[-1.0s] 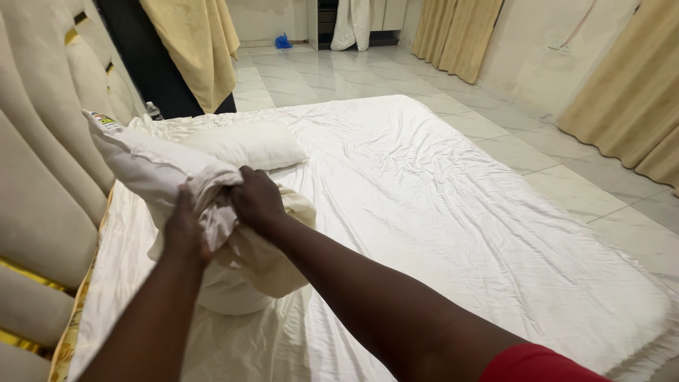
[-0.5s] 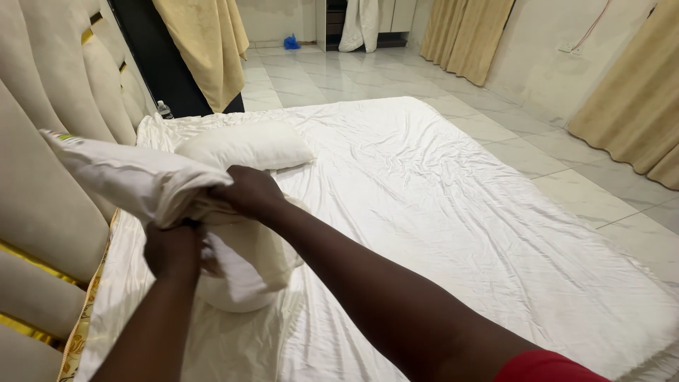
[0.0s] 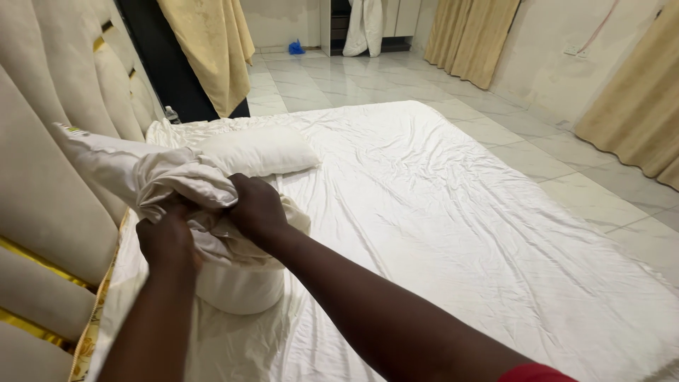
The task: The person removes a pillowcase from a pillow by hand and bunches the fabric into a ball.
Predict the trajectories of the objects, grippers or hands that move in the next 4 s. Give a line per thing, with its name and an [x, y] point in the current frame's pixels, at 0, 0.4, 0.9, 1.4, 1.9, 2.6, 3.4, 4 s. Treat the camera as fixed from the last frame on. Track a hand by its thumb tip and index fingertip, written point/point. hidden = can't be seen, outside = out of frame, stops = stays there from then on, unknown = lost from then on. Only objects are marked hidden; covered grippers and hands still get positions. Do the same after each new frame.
white pillowcase: [212, 210] [183, 175] [140, 191] [150, 187] [151, 218] [155, 352] outside hidden
white pillow: [175, 212] [151, 219] [185, 261] [208, 264] [223, 189] stops
left hand: [185, 204]/[169, 202] [180, 180]/[192, 170] [74, 173]/[128, 146] [137, 194]/[175, 191] [121, 197]/[158, 185] outside/[130, 337] unknown
right hand: [214, 206]/[224, 184] [202, 169]/[200, 154] [203, 176]/[206, 182] [188, 198]/[185, 168] [187, 217]/[179, 200] [215, 346]/[214, 290] outside unknown

